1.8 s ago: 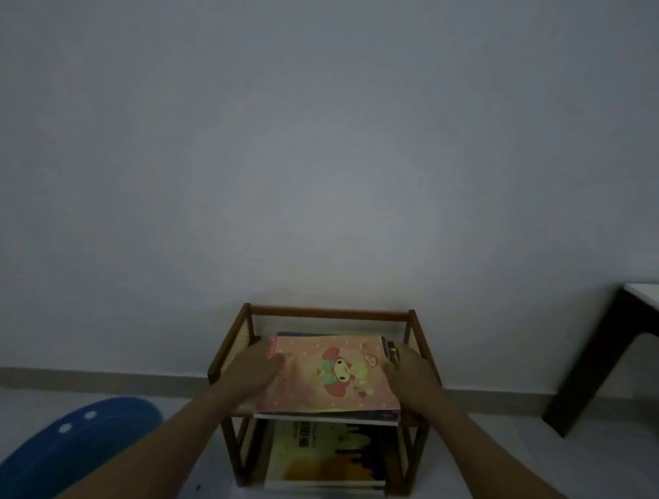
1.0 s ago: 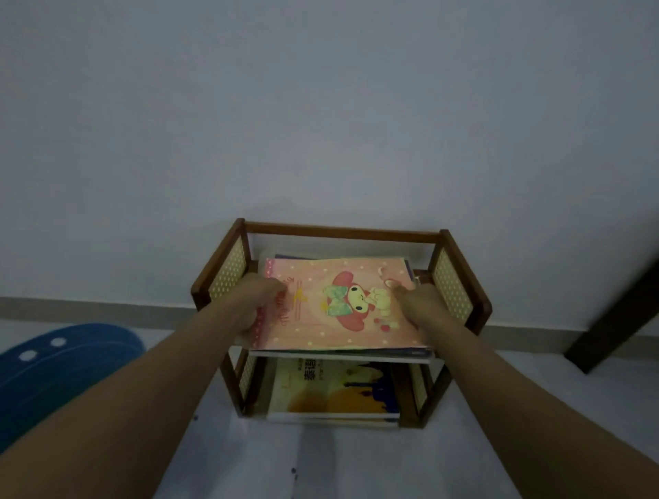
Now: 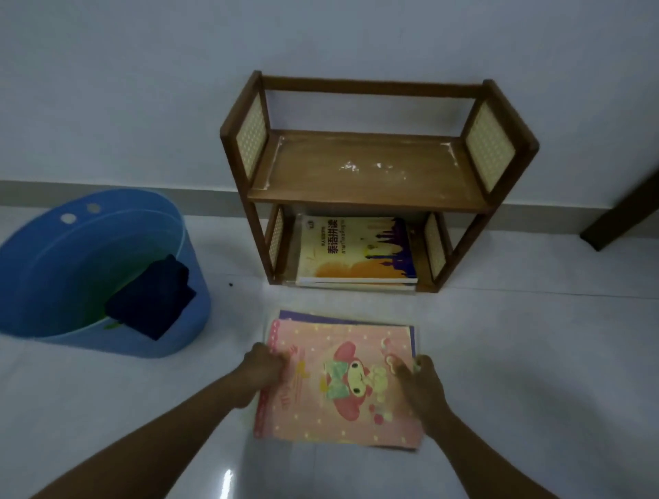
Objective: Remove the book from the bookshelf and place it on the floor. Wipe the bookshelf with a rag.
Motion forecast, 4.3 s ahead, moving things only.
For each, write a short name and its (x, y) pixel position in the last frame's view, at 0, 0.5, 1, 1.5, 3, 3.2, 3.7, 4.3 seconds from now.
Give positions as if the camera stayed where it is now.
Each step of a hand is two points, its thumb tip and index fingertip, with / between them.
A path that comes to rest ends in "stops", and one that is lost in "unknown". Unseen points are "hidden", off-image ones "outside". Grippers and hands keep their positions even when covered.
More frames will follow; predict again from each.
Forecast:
pink My Melody book: (340, 382) (328, 401) (328, 401) (328, 401) (328, 401) hidden hidden hidden
yellow Thai textbook: (356, 249) (356, 249) (352, 254) (353, 293) (343, 331) stops
yellow Thai textbook in plastic sleeve: (356, 286) (356, 286) (349, 292) (347, 345) hidden hidden hidden hidden
dark blue rag: (152, 297) (152, 297) (152, 297) (152, 297) (176, 246) (228, 164) (379, 161) (339, 172)
left hand: (283, 357)/(279, 366) (304, 274)/(296, 278) (314, 245)/(311, 249) (315, 274)/(302, 283) (125, 251)/(146, 222) (184, 140)/(197, 77) (271, 113)/(251, 65) (251, 111)/(238, 61)
right hand: (391, 357)/(406, 364) (391, 273)/(401, 264) (390, 251)/(394, 260) (406, 294)/(407, 304) (145, 269)/(131, 199) (204, 180)/(205, 147) (343, 168)/(378, 149) (311, 175)/(322, 154)

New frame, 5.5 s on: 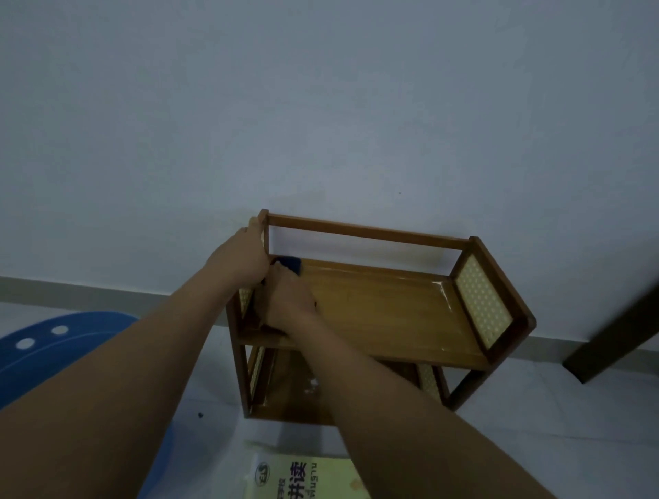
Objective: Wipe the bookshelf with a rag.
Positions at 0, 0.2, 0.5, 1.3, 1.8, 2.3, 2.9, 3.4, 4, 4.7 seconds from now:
dark blue rag: (286, 270) (346, 293) (336, 304) (337, 304) (362, 238) (339, 349) (381, 399) (374, 394) (278, 401) (276, 379)
left hand: (266, 254)/(260, 211) (264, 257)/(261, 209) (265, 258)/(260, 206) (268, 259)/(260, 209) (262, 259)/(263, 207) (216, 249)/(246, 249) (254, 368)/(253, 345) (253, 367)/(252, 350) (252, 367)/(251, 349) (253, 370)/(247, 351)
right hand: (261, 294)/(262, 285) (332, 300)/(332, 294) (310, 319)/(315, 316) (318, 320)/(323, 312) (356, 244)/(345, 224) (348, 379)/(333, 346) (370, 396)/(376, 371) (368, 388)/(367, 365) (286, 397)/(282, 361) (257, 409)/(268, 370)

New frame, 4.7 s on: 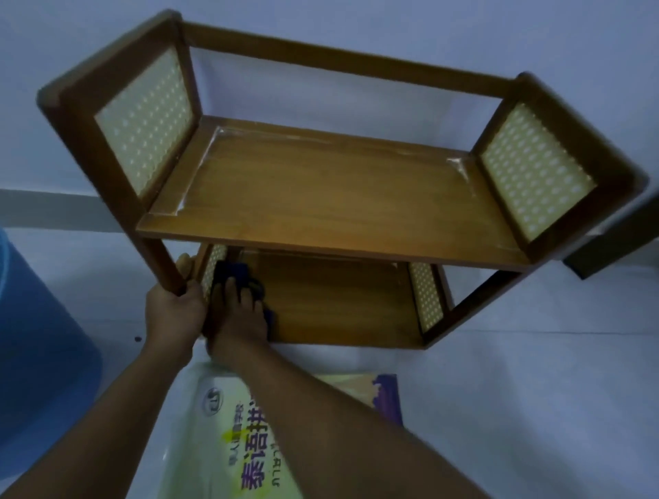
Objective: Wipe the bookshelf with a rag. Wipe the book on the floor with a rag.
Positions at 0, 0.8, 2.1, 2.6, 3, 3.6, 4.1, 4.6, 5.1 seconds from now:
yellow Thai textbook: (263, 442) (263, 442) (263, 442) (263, 442) (263, 442) (355, 403) (305, 462) stops
dark blue rag: (239, 291) (362, 412) (292, 419) (230, 433) (367, 396) (457, 389) (386, 424) (328, 380) (369, 392)
left hand: (195, 279)/(186, 257) (184, 443)/(180, 412) (169, 488)/(177, 457) (166, 490)/(185, 476) outside/(299, 490) (291, 473)/(289, 442) (230, 456)/(233, 442) (224, 469)/(221, 413) outside/(271, 473)
right hand: (211, 326)/(222, 281) (363, 458)/(359, 389) outside/(275, 439) (236, 492)/(207, 444) (374, 421)/(365, 369) (482, 375)/(469, 371) (400, 405)/(395, 365) (326, 419)/(318, 367) (374, 425)/(369, 377)

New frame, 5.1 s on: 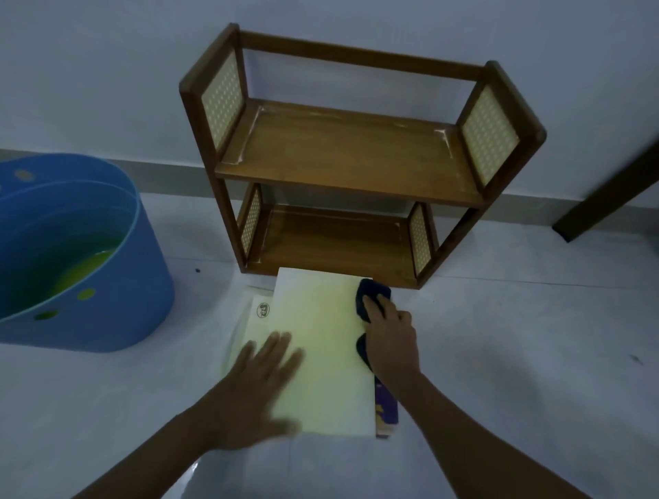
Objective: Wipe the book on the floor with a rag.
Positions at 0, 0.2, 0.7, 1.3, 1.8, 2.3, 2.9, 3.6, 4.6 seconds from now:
yellow Thai textbook: (321, 352) (321, 352) (320, 270) (342, 292) (490, 371) (483, 372) stops
yellow Thai textbook in plastic sleeve: (257, 327) (257, 327) (257, 327) (257, 327) (257, 327) (257, 327) (257, 327) (257, 327) (345, 301)
dark blue rag: (371, 314) (386, 329) (370, 328) (407, 356) (407, 356) (406, 338) (370, 352) (292, 340) (421, 349)
left hand: (300, 415)/(299, 344) (266, 444)/(296, 373) (255, 252)/(266, 227) (296, 305)/(280, 290) (464, 344)/(468, 343) (336, 327)/(329, 286) (283, 407)/(256, 325) (281, 411)/(247, 323) (318, 308)/(324, 280)
right hand: (373, 331)/(370, 299) (384, 330)/(391, 309) (355, 331)/(377, 290) (410, 316)/(409, 306) (542, 368)/(528, 347) (379, 356)/(393, 314) (370, 348)/(378, 330) (276, 384)/(263, 347) (430, 340)/(426, 323)

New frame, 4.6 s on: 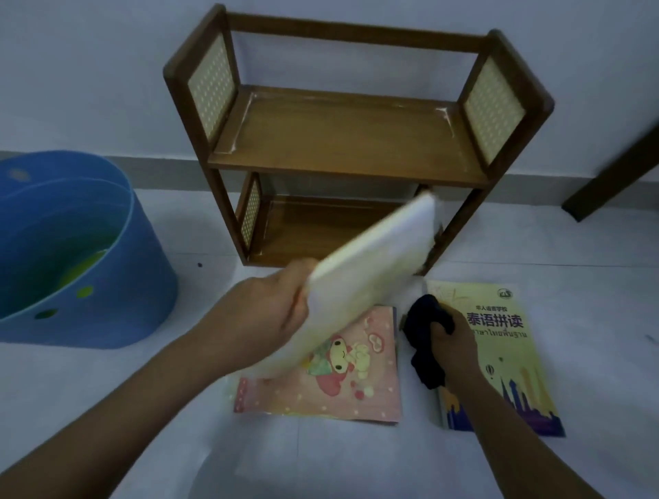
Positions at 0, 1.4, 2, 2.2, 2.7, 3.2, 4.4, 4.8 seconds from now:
yellow Thai textbook in plastic sleeve: (345, 288) (304, 345) (304, 345) (304, 345) (308, 350) (314, 341) (413, 273) (498, 354)
dark blue rag: (426, 334) (272, 319) (321, 363) (401, 372) (411, 360) stops
left hand: (318, 296)/(323, 267) (257, 345)/(258, 310) (250, 341)/(249, 306) (246, 345)/(252, 312) (260, 368)/(243, 371) (256, 370)/(276, 342) (356, 264)/(355, 246) (465, 324)/(458, 315)
right hand: (436, 325)/(431, 308) (264, 344)/(265, 308) (324, 407)/(311, 358) (397, 371)/(408, 340) (372, 373)/(374, 352) (390, 361)/(377, 335) (498, 272)/(485, 259) (562, 340)/(546, 322)

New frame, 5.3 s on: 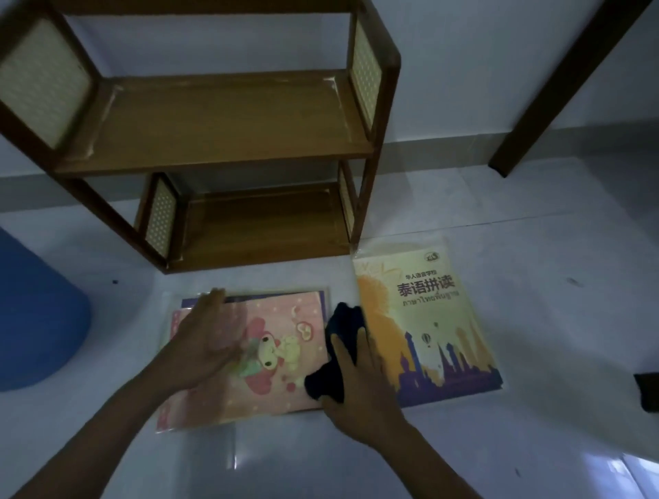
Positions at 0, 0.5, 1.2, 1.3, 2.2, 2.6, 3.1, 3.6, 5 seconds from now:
pink My Melody book: (249, 357) (249, 357) (249, 357) (249, 357) (249, 357) (249, 357) (208, 302) (245, 355) (245, 355)
dark blue rag: (336, 352) (314, 350) (259, 321) (212, 336) (274, 348) (301, 342) (356, 290) (237, 371) (318, 333)
left hand: (256, 341)/(233, 294) (210, 416)/(178, 337) (207, 422)/(176, 339) (205, 422)/(178, 342) (215, 413)/(178, 328) (242, 425)/(246, 363) (140, 298)/(166, 303) (196, 377)/(183, 344) (210, 416)/(220, 367)
right hand: (316, 390)/(332, 332) (327, 325)/(331, 307) (260, 343)/(266, 298) (210, 380)/(212, 331) (273, 374)/(275, 321) (309, 335)/(300, 305) (370, 263)/(382, 237) (236, 464)/(220, 395) (327, 352)/(315, 316)

